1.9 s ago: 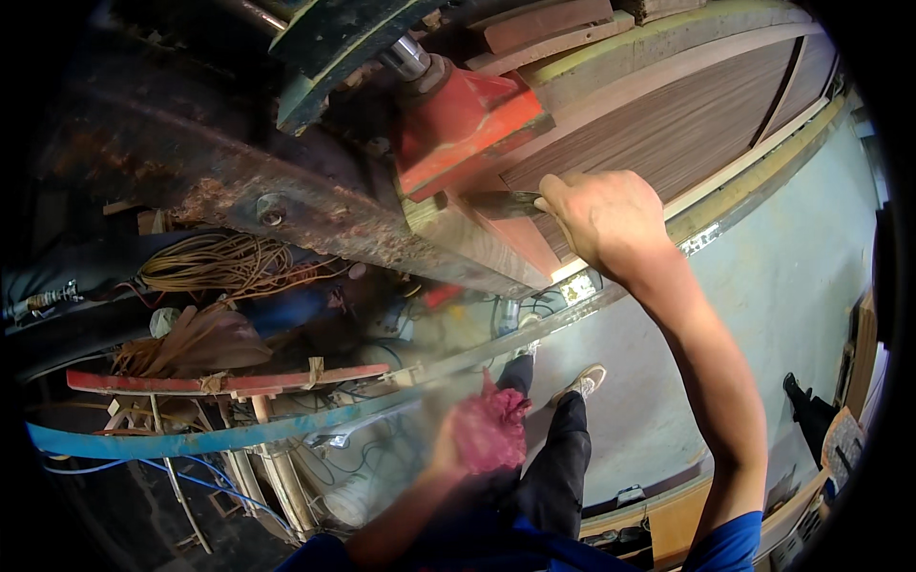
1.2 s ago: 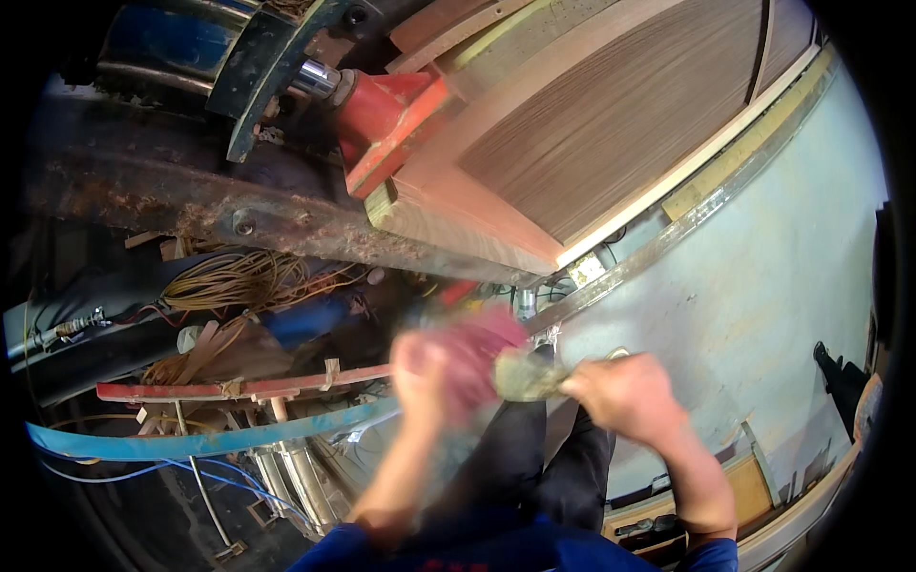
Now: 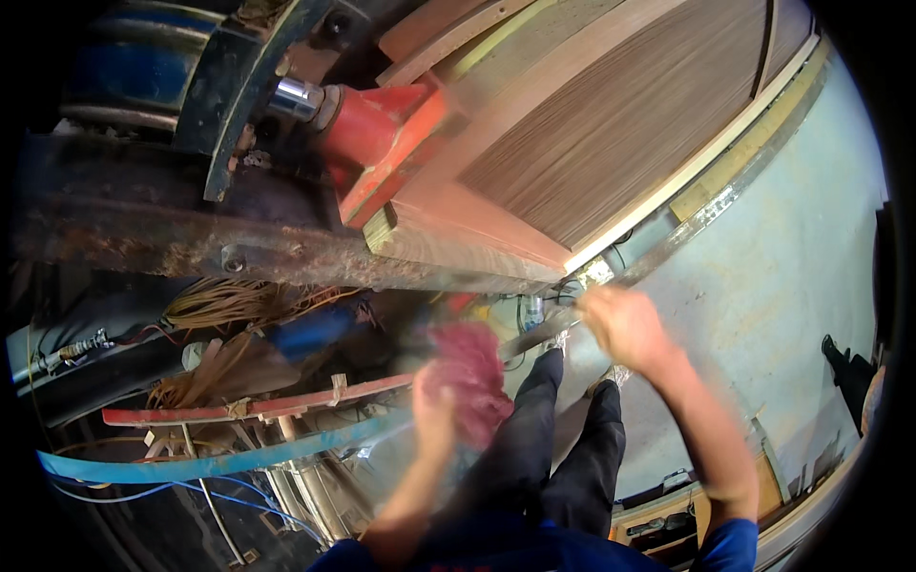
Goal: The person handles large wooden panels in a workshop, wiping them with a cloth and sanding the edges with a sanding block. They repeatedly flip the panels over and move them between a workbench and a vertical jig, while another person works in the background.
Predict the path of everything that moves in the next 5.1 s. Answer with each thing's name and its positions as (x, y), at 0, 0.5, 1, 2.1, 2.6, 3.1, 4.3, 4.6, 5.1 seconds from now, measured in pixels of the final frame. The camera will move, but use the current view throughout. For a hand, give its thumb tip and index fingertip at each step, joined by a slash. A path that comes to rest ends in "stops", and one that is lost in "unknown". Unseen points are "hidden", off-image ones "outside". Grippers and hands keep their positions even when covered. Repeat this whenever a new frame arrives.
metal putty knife: (570, 300) (485, 214) (597, 306) (608, 255) (586, 260) (567, 336) (602, 240) (566, 285) (717, 388)
crumpled maroon cloth: (467, 380) (455, 364) (511, 385) (546, 370) (553, 374) (532, 350) (526, 383) (532, 375) (694, 369)
left hand: (462, 390)/(441, 363) (450, 374)/(430, 351) (507, 394)/(498, 371) (549, 387)/(536, 363) (554, 385)/(545, 364) (541, 367)/(514, 342) (524, 399)/(513, 376) (534, 389)/(516, 364) (685, 380)/(686, 332)
right hand: (584, 320)/(580, 310) (493, 237)/(514, 255) (595, 315)/(590, 317) (619, 277)/(616, 267) (589, 284)/(590, 265) (583, 362)/(580, 352) (598, 265)/(603, 253) (573, 309)/(573, 298) (722, 412)/(714, 416)

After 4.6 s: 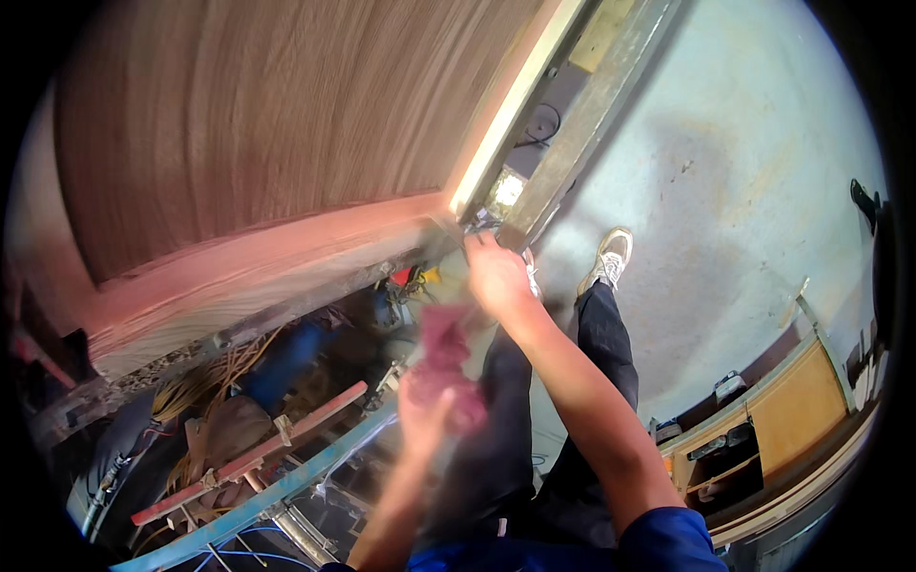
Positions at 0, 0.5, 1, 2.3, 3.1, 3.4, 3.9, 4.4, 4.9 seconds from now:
metal putty knife: (458, 236) (710, 392) outside hidden hidden hidden hidden hidden outside
crumpled maroon cloth: (447, 372) (646, 372) (702, 51) hidden hidden hidden hidden hidden (682, 18)
left hand: (451, 391)/(423, 364) (626, 401)/(599, 314) (748, 86)/(666, 39) unknown
right hand: (480, 264)/(475, 249) (724, 433)/(713, 431) (758, 10)/(749, 13) unknown

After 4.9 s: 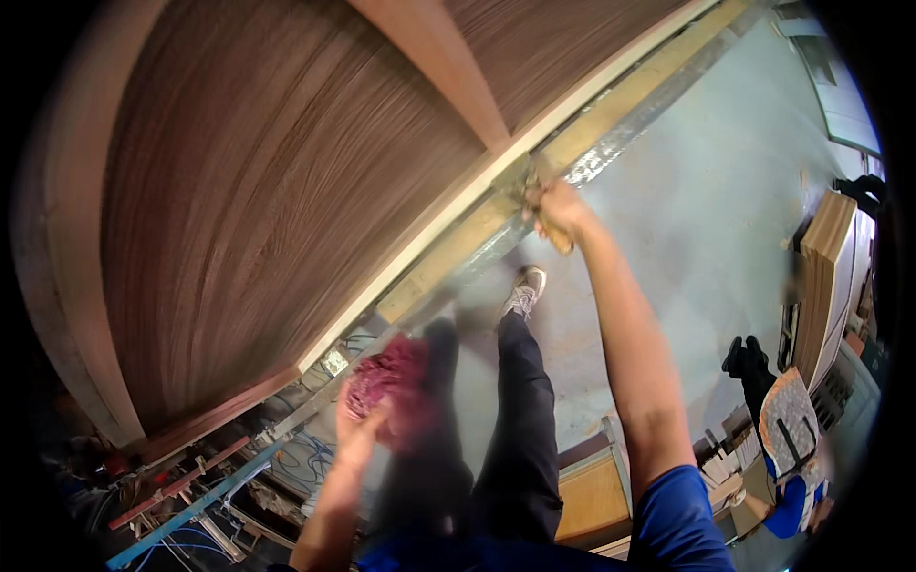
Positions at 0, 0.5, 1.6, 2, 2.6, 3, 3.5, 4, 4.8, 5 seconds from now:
metal putty knife: (530, 197) (516, 202) (533, 349) (360, 185) (273, 36) (456, 365) (747, 331) (723, 84) (693, 19) (716, 32)
crumpled maroon cloth: (394, 390) (397, 398) (438, 430) (403, 429) (385, 443) (359, 431) (632, 300) (755, 144) (763, 116) (773, 84)
left hand: (387, 401)/(369, 373) (399, 417)/(380, 383) (409, 457)/(402, 399) (377, 445)/(396, 430) (367, 463)/(371, 427) (349, 454)/(348, 419) (615, 349)/(608, 267) (765, 94)/(715, 109) (771, 87)/(738, 103) (778, 60)/(747, 66)
right hand: (528, 194)/(526, 203) (520, 205)/(523, 224) (552, 366)/(558, 369) (426, 199)/(431, 230) (316, 32)/(344, 83) (499, 379)/(498, 381) (764, 347)/(743, 362) (726, 109)/(726, 87) (706, 36)/(697, 23) (736, 62)/(722, 39)

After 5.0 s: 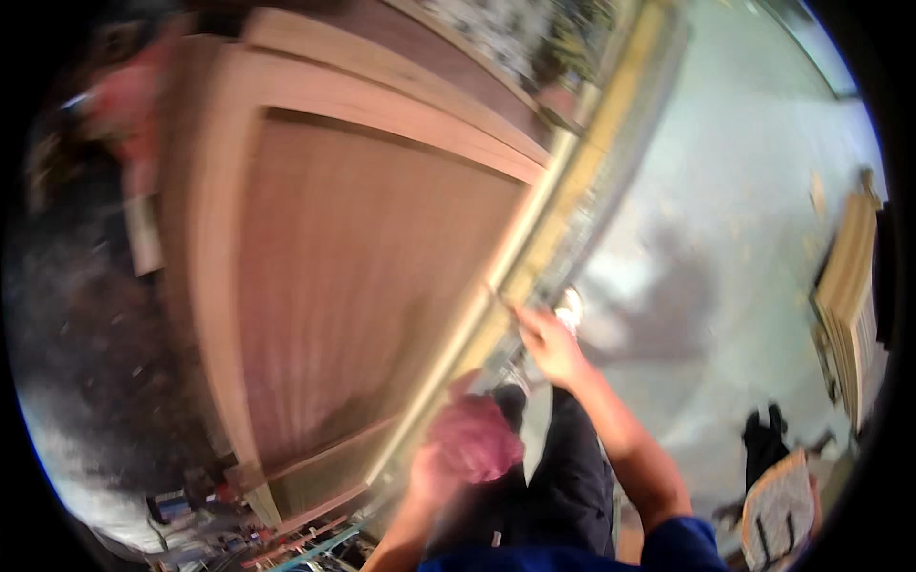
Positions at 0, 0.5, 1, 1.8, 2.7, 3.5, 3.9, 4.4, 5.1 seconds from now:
metal putty knife: (504, 305) (316, 194) (340, 110) (445, 412) (316, 155) (406, 376) (423, 315) (360, 132) (448, 547)
crumpled maroon cloth: (472, 436) (377, 422) (419, 440) (354, 399) (379, 405) (327, 378) (362, 387) (392, 408) (437, 534)
left hand: (440, 445)/(459, 416) (308, 437)/(332, 403) (352, 451)/(381, 422) (287, 425)/(327, 395) (336, 436)/(343, 394) (305, 416)/(289, 375) (337, 416)/(319, 379) (365, 442)/(349, 402) (416, 550)/(411, 538)
right hand: (529, 336)/(514, 309) (451, 230)/(332, 186) (428, 154)/(349, 99) (491, 429)/(499, 423) (348, 158)/(381, 199) (449, 389)/(472, 395) (465, 346)/(459, 335) (434, 188)/(393, 130) (459, 564)/(466, 568)

